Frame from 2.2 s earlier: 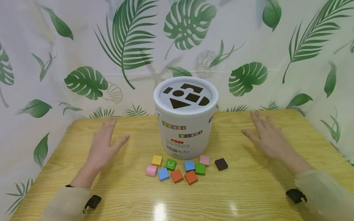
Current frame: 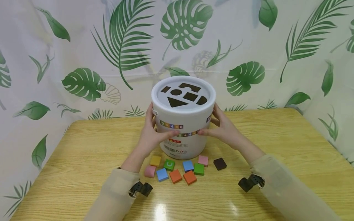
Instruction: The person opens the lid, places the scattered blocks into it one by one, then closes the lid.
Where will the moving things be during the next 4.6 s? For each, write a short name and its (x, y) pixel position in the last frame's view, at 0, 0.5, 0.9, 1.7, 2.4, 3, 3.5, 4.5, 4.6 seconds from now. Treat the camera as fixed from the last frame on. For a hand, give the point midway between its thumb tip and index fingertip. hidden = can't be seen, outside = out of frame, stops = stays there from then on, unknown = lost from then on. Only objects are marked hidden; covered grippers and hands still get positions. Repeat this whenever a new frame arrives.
white toy bucket: (183, 130) (172, 125) (149, 124) (110, 129) (99, 136) stops
white shape-sorter lid: (184, 94) (172, 89) (144, 87) (97, 94) (84, 103) stops
left hand: (171, 115) (162, 111) (140, 112) (102, 119) (90, 126) (90, 127) (91, 129) stops
right hand: (205, 113) (196, 109) (175, 104) (139, 109) unknown

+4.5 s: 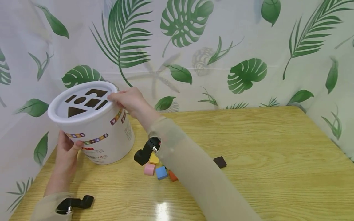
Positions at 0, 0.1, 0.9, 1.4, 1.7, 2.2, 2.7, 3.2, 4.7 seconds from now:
white shape-sorter lid: (84, 101) (83, 102) (78, 96) (76, 92) (98, 92) (142, 98) (185, 110) (215, 119) (259, 132)
right hand: (122, 100) (122, 101) (118, 91) (123, 90) (143, 92) (180, 100) (215, 111) (241, 121) (280, 132)

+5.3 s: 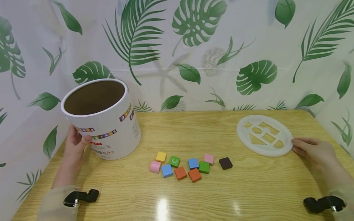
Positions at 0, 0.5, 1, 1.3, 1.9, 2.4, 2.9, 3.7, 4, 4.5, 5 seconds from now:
pink square block: (209, 159) (209, 159) (209, 159) (209, 159) (209, 159) (209, 157) (203, 145) (173, 126) (159, 116) (127, 96) (105, 97)
right hand: (288, 136) (259, 131) (213, 146) (209, 151) (209, 155) (209, 153) (204, 143) (177, 126) (164, 116) (136, 97) (117, 99)

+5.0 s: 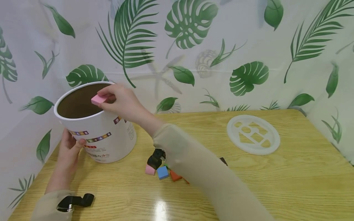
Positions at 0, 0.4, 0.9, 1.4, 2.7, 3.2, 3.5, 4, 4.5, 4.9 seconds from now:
yellow square block: (156, 159) (156, 159) (156, 159) (156, 159) (156, 159) (156, 159) (156, 159) (156, 158) (151, 146) (142, 132)
right hand: (111, 101) (112, 104) (112, 104) (111, 103) (156, 151) (161, 156) (161, 157) (162, 156) (157, 146) (148, 133)

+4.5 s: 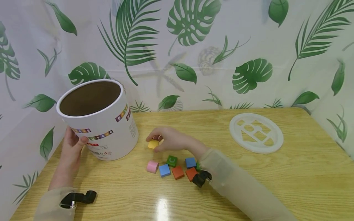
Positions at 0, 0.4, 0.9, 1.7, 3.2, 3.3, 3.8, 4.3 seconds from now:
yellow square block: (153, 144) (144, 131) (127, 115) (107, 98) hidden hidden hidden hidden
right hand: (158, 144) (150, 131) (134, 116) (118, 99) (116, 101) (117, 101) (129, 120) (145, 145)

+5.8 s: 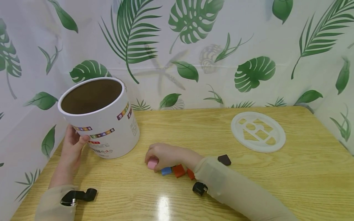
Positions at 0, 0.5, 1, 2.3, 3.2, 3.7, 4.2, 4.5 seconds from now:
pink half-round block: (152, 163) (149, 161) (141, 151) (141, 166) (142, 166) (136, 156) (127, 131) (118, 115)
right hand: (158, 163) (156, 158) (149, 149) (144, 160) (149, 162) (145, 153) (136, 131) (127, 116)

